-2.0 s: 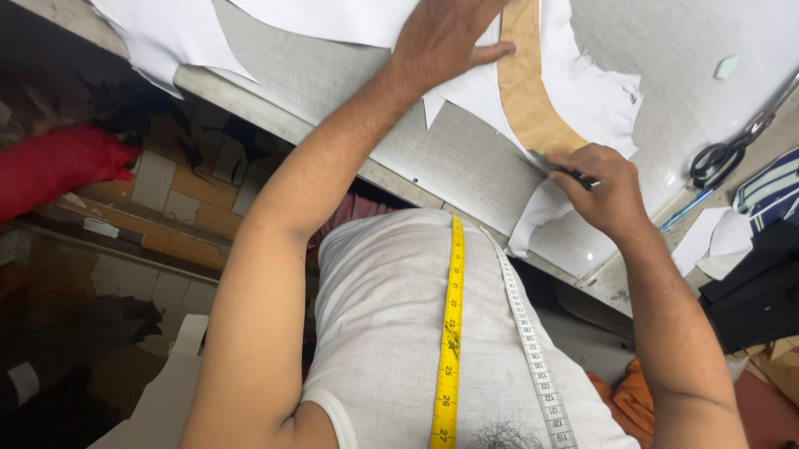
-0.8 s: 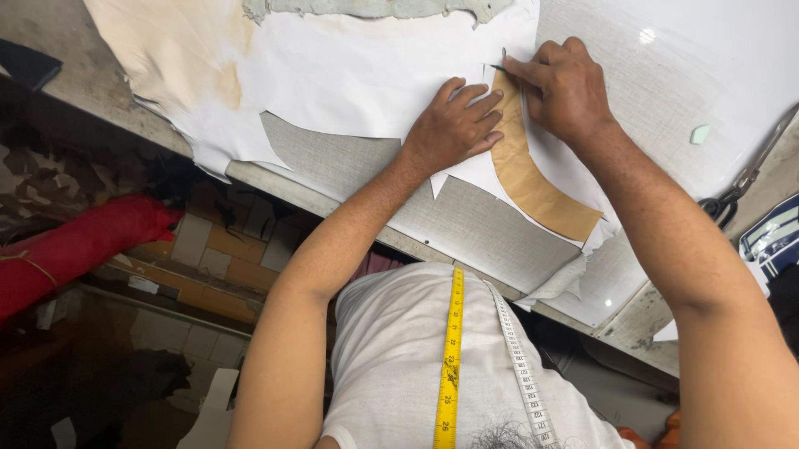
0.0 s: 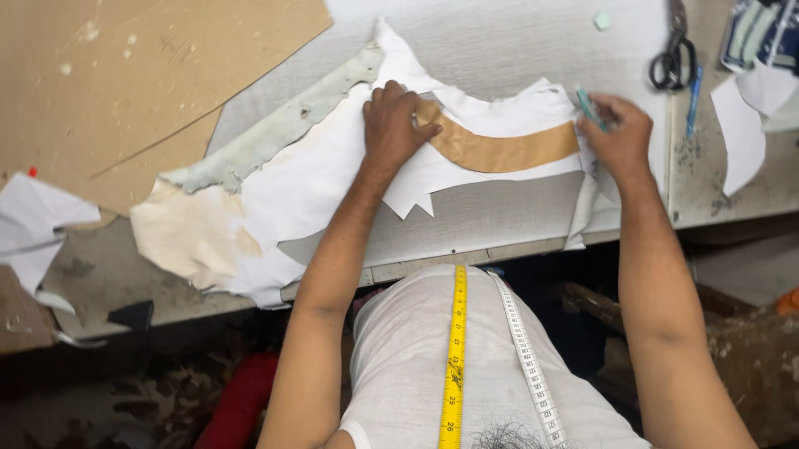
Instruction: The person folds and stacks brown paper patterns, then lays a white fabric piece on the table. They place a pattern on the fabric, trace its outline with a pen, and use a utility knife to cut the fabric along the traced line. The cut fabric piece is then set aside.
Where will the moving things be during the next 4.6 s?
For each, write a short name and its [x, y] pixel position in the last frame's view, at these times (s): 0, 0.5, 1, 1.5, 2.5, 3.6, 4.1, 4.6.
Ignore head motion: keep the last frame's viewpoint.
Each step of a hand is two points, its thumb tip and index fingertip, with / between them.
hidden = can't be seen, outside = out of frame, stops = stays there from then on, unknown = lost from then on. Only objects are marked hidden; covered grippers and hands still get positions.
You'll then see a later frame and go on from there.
curved brown paper pattern: [491, 153] [482, 158] [587, 201] [584, 222] [582, 202] [571, 215] [574, 212] [556, 205]
teal utility knife: [589, 109] [623, 74] [651, 117] stops
curved white leather cutout: hidden [465, 132] [574, 99] [507, 173] [513, 147] [509, 143] [501, 149] [473, 150]
ragged white leather offcut: [531, 110] [531, 110] [567, 125] [551, 112] stops
left hand: [438, 132]/[419, 109] [422, 126]/[438, 79] [533, 182]/[597, 150] [556, 192]/[578, 150] [539, 171]/[556, 134] [526, 179]/[546, 148] [531, 183]/[550, 151] [536, 180]/[550, 145]
right hand: [582, 121]/[590, 97] [619, 84]/[634, 54] [613, 222]/[616, 213] outside outside [760, 227]/[761, 232] [775, 252]/[776, 263] outside

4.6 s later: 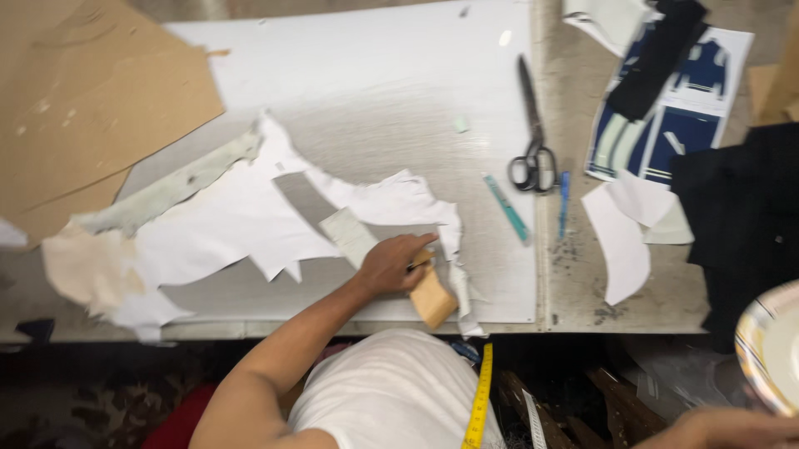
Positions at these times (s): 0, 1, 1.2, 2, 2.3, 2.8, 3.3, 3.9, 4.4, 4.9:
curved brown paper pattern: [431, 297] [276, 299] [299, 274] [312, 272] [377, 318] [461, 337] [467, 326] [446, 321] [488, 311] [386, 329]
curved white leather cutout: [355, 241] [323, 252] [344, 244] [303, 238] [372, 264] [399, 266] [397, 252] [382, 245] [425, 227] [412, 277]
ragged white leather offcut: [399, 200] [399, 200] [428, 205] [321, 359] [321, 359] hidden hidden hidden hidden hidden
floral ceramic plate: [777, 349] hidden hidden hidden hidden outside hidden hidden hidden hidden
round steel plate: hidden hidden hidden hidden hidden hidden hidden hidden outside [482, 81]
left hand: [423, 269]/[433, 236] [252, 259]/[242, 218] [292, 230]/[291, 190] [289, 273]/[265, 201] [367, 294]/[377, 264] [449, 289]/[461, 279] [440, 285]/[457, 268] [429, 277]/[436, 265] [469, 267]/[480, 249] [348, 309]/[345, 300]
right hand: outside [520, 191]/[524, 175] [477, 224]/[485, 204] [331, 308]/[351, 253] [470, 301]/[465, 283] outside outside outside outside [516, 92]/[538, 79]

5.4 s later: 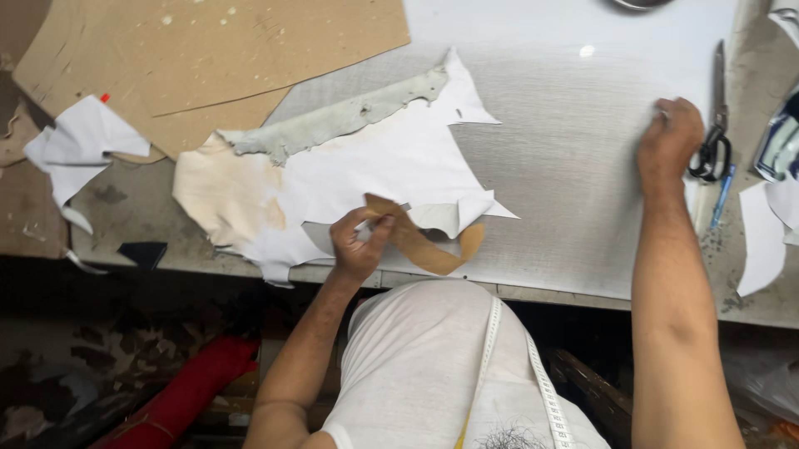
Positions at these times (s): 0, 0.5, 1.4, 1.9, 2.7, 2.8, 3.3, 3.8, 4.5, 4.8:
curved brown paper pattern: [422, 249] [480, 180] [502, 224] [394, 270] hidden hidden hidden hidden hidden hidden
large stained white leather sheet: [343, 172] [343, 172] [343, 172] [343, 172] [343, 172] [343, 172] [343, 172] [370, 170] [428, 177] [448, 184]
curved white leather cutout: [447, 215] [442, 162] [418, 147] [441, 156] [441, 156] [441, 156] [426, 139] [442, 166] [521, 182] [544, 175]
left hand: [388, 217]/[385, 215] [460, 163]/[458, 161] [377, 161]/[347, 123] [381, 236]/[389, 223] [318, 302]/[329, 299] [282, 295]/[293, 314] [204, 270]/[184, 261] [310, 260]/[316, 246] [367, 137]/[355, 105] [469, 123]/[482, 95]
right hand: [660, 114]/[655, 103] [476, 211]/[472, 197] [516, 215]/[519, 197] [407, 267]/[392, 252] [519, 182]/[538, 161] [520, 182]/[539, 158] [505, 154]/[512, 151] [516, 206]/[519, 200] [603, 196]/[610, 189] [628, 145]/[630, 150]

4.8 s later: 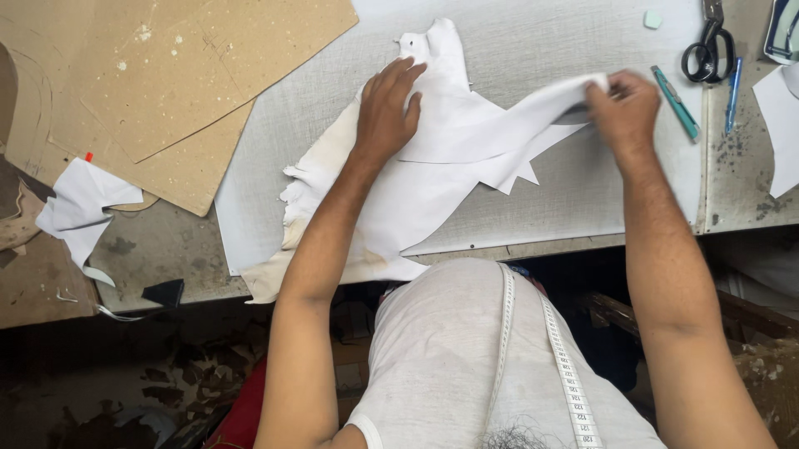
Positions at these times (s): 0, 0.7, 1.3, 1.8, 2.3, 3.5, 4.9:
large stained white leather sheet: [397, 175] [422, 172] [387, 158] [382, 160] [386, 146] [386, 146] [334, 151]
curved white leather cutout: [512, 131] [622, 48] [622, 48] [622, 48] [622, 48] [457, 195] [391, 155]
left hand: [417, 96]/[423, 63] [438, 75]/[436, 55] [299, 192]/[271, 194] [292, 156]/[272, 163] [376, 182]/[364, 151] [450, 211]/[448, 195] [225, 226]/[201, 223]
right hand: [592, 81]/[595, 86] [516, 157]/[530, 135] [524, 136]/[531, 119] [483, 49]/[491, 50] [520, 139]/[541, 112] [449, 206]/[443, 195] [431, 196]/[426, 171]

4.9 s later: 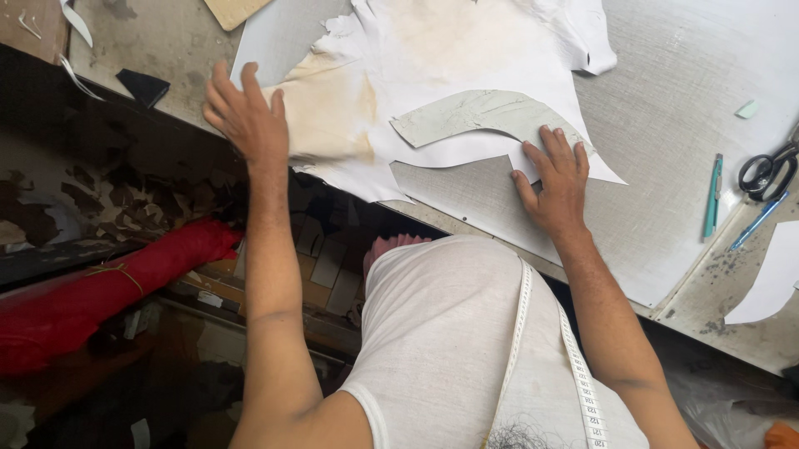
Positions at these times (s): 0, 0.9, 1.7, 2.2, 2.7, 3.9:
left hand: [279, 92]/[257, 74] [493, 184]/[493, 121] [512, 182]/[517, 128] [509, 188]/[516, 130] stops
right hand: [515, 173]/[524, 147] [544, 188]/[559, 163] [551, 188]/[567, 166] [558, 187]/[575, 163] [557, 187]/[580, 161] [558, 186]/[571, 162]

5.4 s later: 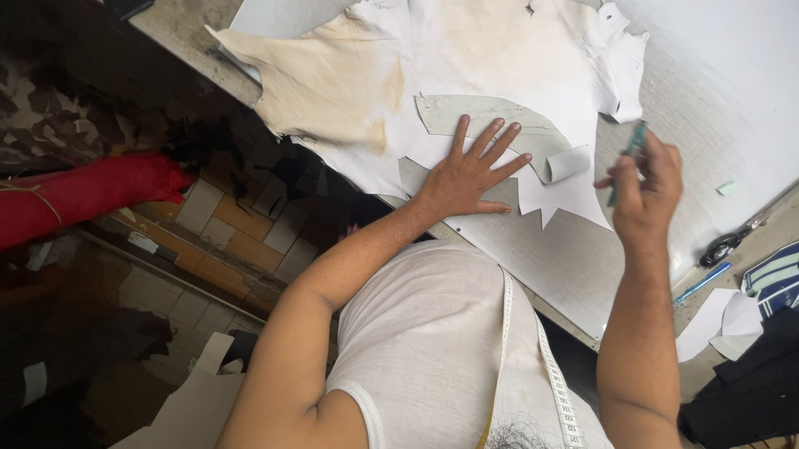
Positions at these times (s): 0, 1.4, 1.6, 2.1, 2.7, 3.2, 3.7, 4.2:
teal utility knife: [628, 160] [453, 84] [465, 78] [447, 85] [476, 88] [507, 93] [548, 119] [560, 134]
right hand: [624, 159]/[631, 130] [471, 91]/[451, 74] [473, 87]/[454, 69] [466, 95]/[447, 79] [505, 95]/[481, 84] [525, 98]/[517, 88] [561, 131]/[557, 124] [570, 142]/[570, 136]

